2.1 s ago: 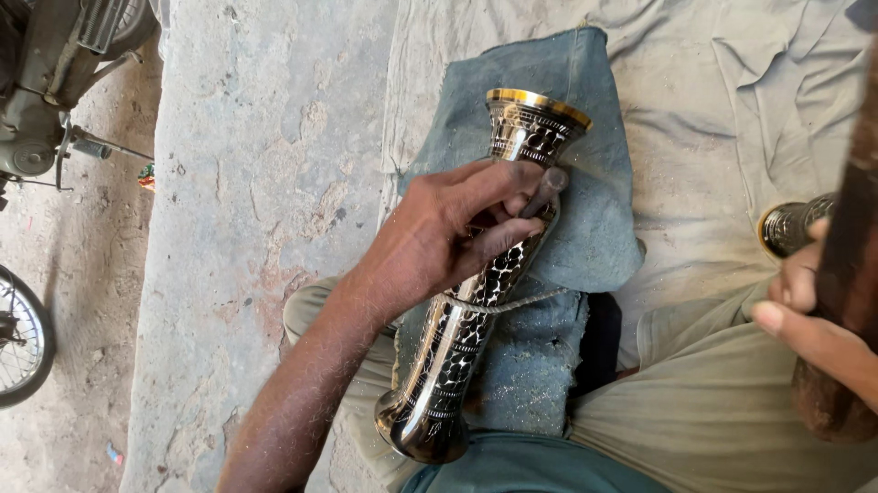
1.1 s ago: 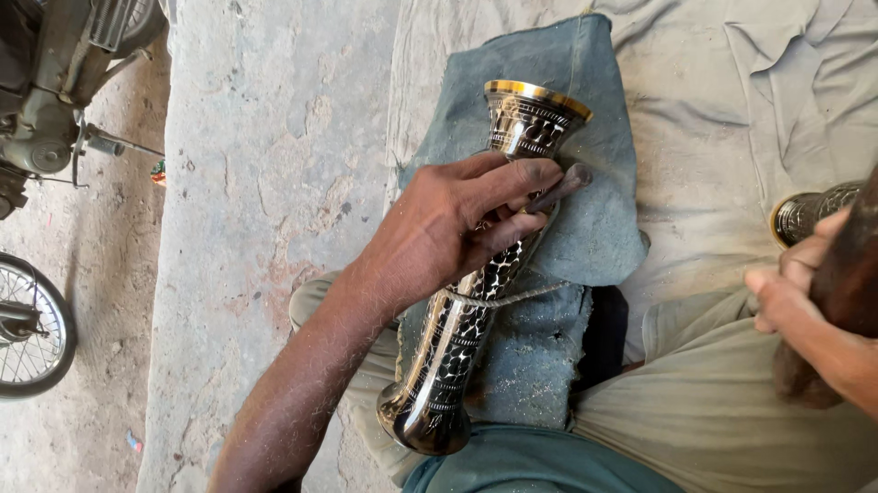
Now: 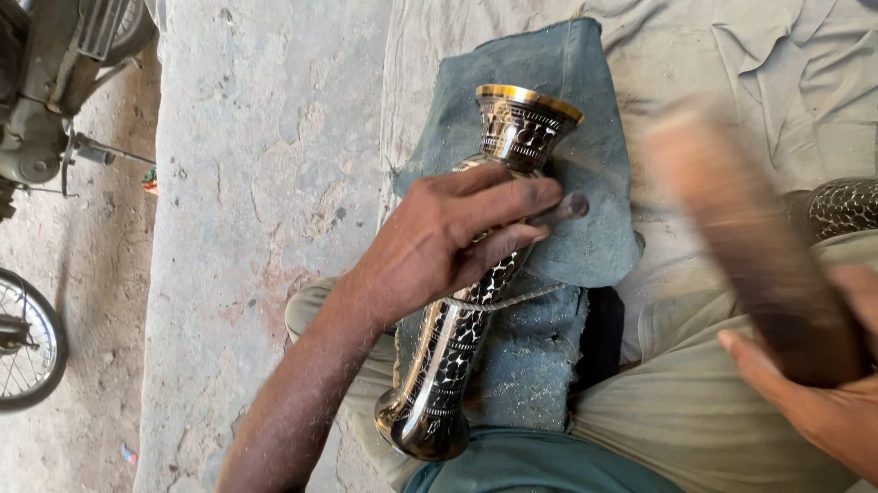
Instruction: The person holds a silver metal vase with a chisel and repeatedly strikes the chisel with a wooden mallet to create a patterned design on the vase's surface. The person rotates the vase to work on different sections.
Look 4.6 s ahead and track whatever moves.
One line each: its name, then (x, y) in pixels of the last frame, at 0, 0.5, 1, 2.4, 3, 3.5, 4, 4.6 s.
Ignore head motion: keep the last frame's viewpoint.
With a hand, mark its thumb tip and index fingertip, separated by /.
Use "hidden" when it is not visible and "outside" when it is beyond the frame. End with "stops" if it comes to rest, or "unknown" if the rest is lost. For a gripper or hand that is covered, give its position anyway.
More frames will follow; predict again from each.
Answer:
small metal chisel: (556, 214) (574, 207) (577, 207) (562, 198) (571, 204) (513, 211) (526, 207) (533, 217)
dark wooden mallet stick: (755, 246) (793, 264) (715, 271) (838, 335) (721, 263) (821, 236) (731, 237) (870, 289)
left hand: (544, 238)/(564, 188) (551, 235)/(578, 182) (550, 233)/(583, 181) (545, 226)/(562, 174) (548, 232)/(571, 179) (506, 252)/(511, 204) (519, 249)/(525, 191) (522, 248)/(532, 197)
right hand: (732, 345)/(751, 322) (706, 363)/(738, 313) (700, 358)/(729, 321) (737, 345)/(757, 304) (736, 349)/(761, 318) (782, 358)/(793, 327) (766, 354)/(784, 339) (769, 343)/(792, 317)

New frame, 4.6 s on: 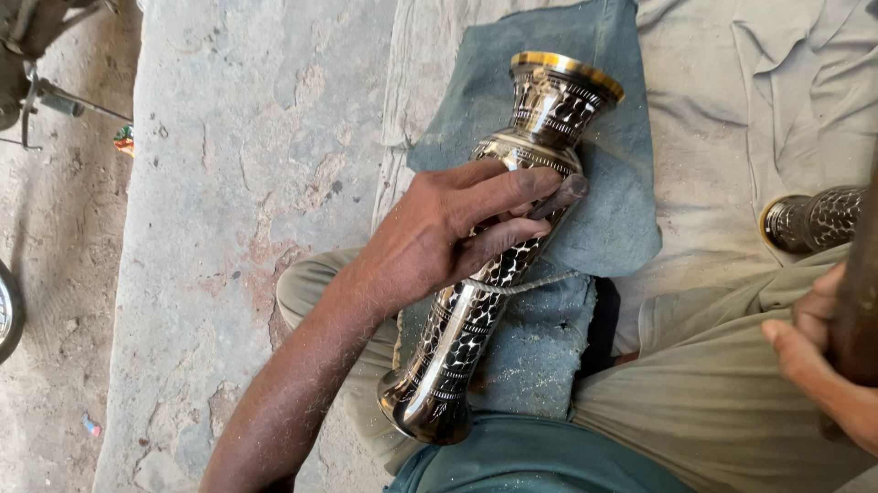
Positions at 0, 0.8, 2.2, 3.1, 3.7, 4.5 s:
small metal chisel: (556, 201) (567, 210) (548, 197) (558, 196) (546, 197) (391, 208)
dark wooden mallet stick: (859, 294) (736, 271) (751, 214) outside (795, 303) (649, 390)
left hand: (542, 233)/(556, 180) (545, 242)/(574, 186) (534, 232)/(554, 169) (540, 232)/(562, 169) (543, 237)/(544, 192) (417, 242)/(396, 215)
right hand: (757, 342)/(781, 318) (766, 362)/(795, 327) (800, 333)/(804, 322) (789, 303)/(793, 292) (805, 288)/(814, 306) (685, 481)/(680, 395)

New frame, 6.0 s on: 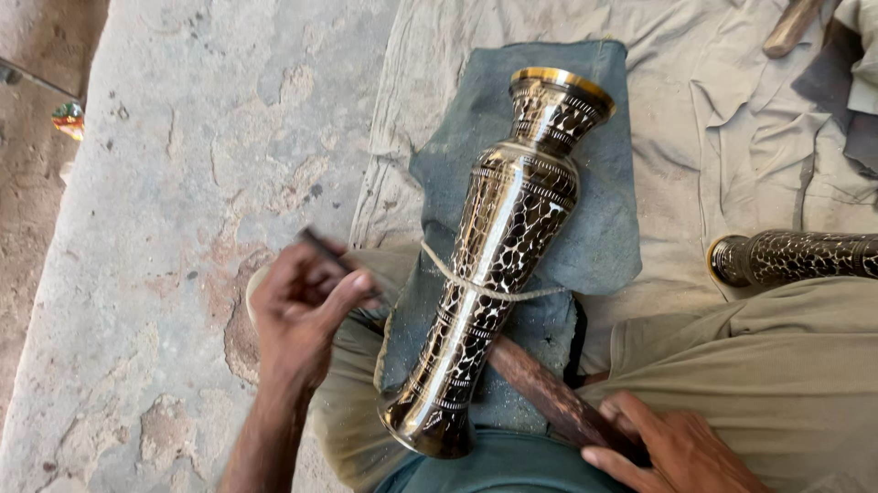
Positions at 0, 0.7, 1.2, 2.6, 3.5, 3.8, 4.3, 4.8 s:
small metal chisel: (336, 260) (541, 169) (565, 195) (582, 198) (550, 168) (554, 168) (567, 176) (567, 172)
dark wooden mallet stick: (556, 400) (804, 286) (738, 186) (801, 246) (798, 312) (819, 307) (822, 177) (817, 275)
left hand: (357, 277)/(348, 254) (539, 214)/(550, 149) (549, 233)/(572, 175) (555, 232)/(580, 176) (543, 209)/(557, 157) (545, 211)/(561, 155) (549, 215)/(568, 155) (548, 214)/(572, 152)
right hand: (604, 463)/(611, 422) (720, 365)/(746, 326) (748, 266)/(726, 265) (760, 235)/(746, 245) (768, 258)/(797, 257) (765, 258)/(792, 263) (753, 257)/(767, 253) (770, 257)/(773, 256)

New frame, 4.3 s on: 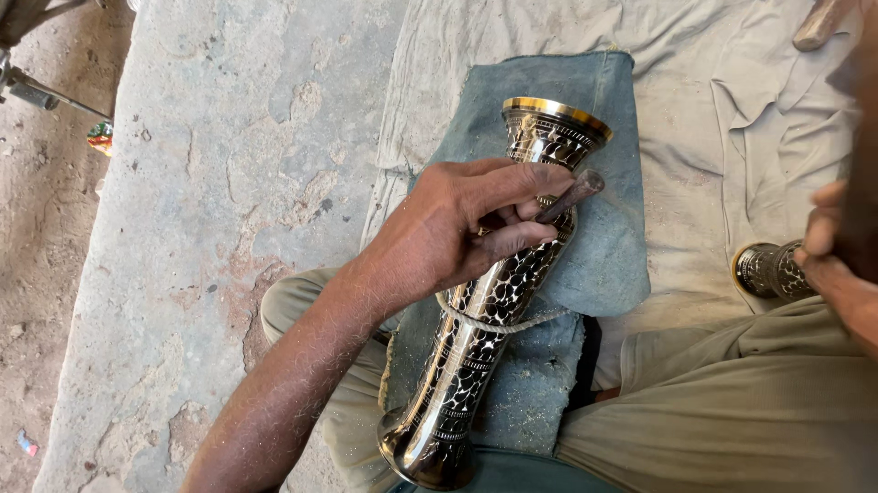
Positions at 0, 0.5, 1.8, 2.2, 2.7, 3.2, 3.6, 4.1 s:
small metal chisel: (568, 199) (567, 195) (551, 179) (565, 197) (566, 191) stops
dark wooden mallet stick: (863, 178) (857, 284) (856, 305) (860, 118) (734, 190) (799, 158) (806, 159) (743, 187)
left hand: (549, 239)/(568, 177) (548, 239)/(571, 174) (549, 224)/(564, 160) (549, 229)/(566, 170) stops
right hand: (784, 264)/(800, 259) (804, 264)/(808, 263) (809, 256)/(794, 270) (813, 252)/(793, 272) (801, 240)/(781, 267) (805, 233)/(773, 258) (794, 234)/(789, 228) (794, 249)/(805, 235)

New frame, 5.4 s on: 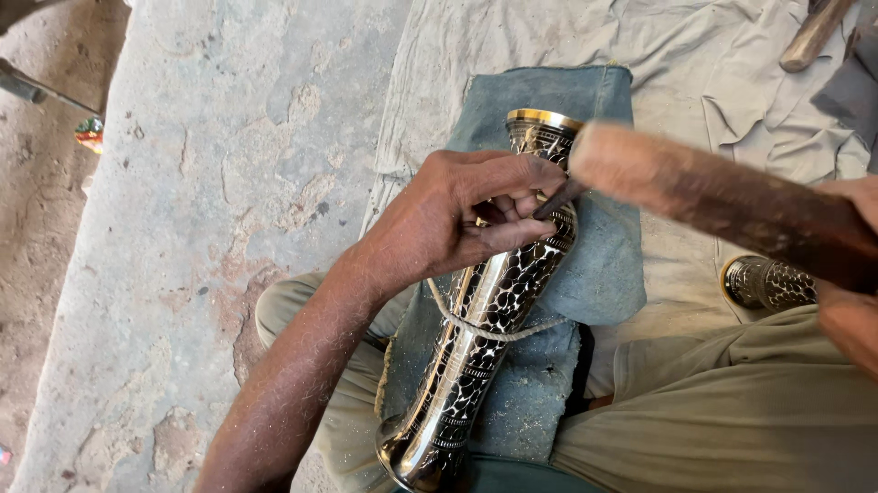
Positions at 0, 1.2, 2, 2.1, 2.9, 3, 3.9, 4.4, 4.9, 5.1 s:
small metal chisel: (557, 200) (553, 201) (567, 196) (570, 191) (575, 193) (577, 194) (550, 187) (527, 194) stops
dark wooden mallet stick: (720, 203) (662, 177) (686, 163) (837, 120) (779, 151) (794, 159) outside (825, 124) (805, 121) (732, 105)
left hand: (551, 235)/(565, 179) (545, 235)/(561, 176) (554, 237)/(573, 172) (555, 237)/(576, 174) (559, 234)/(582, 165) (557, 235)/(583, 164) (540, 229)/(553, 173) (521, 233)/(540, 173) (513, 232)/(527, 176) (515, 234)/(533, 180)
right hand: (788, 253)/(792, 230) (755, 223)/(748, 182) (784, 230)/(778, 211) (786, 229)/(782, 212) (830, 244)/(838, 239) (845, 248)/(855, 245) (833, 235)/(851, 232) (752, 229)/(752, 191) (712, 228)/(707, 185) (734, 249)/(715, 198)

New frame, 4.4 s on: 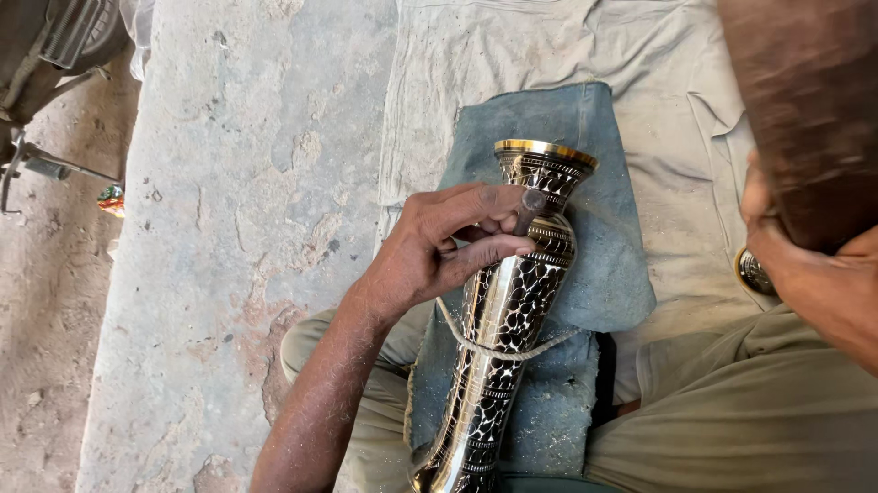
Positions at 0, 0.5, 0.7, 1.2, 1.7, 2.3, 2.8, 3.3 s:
patterned silver metal vase: (502, 323) (500, 324) (500, 323) (503, 326) (505, 322) (511, 318) (529, 303) (543, 293)
small metal chisel: (525, 214) (519, 214) (525, 213) (524, 214) (534, 210) (533, 202) (435, 294) (453, 374)
dark wooden mallet stick: (809, 110) (785, 113) (712, 105) (606, 158) (716, 152) (850, 246) (679, 408) (623, 377)
left hand: (525, 251)/(535, 193) (517, 251)/(523, 197) (520, 252)/(529, 200) (521, 254)/(522, 203) (530, 249)/(538, 199) (529, 240)/(538, 184) (453, 317)/(435, 277) (485, 390)/(467, 364)
right hand: (755, 218)/(749, 181) (711, 224)/(700, 184) (738, 241)/(710, 195) (679, 212)/(675, 152) (765, 221)/(776, 186) (786, 203)/(812, 171) (723, 448)/(725, 417) (590, 471)/(567, 380)

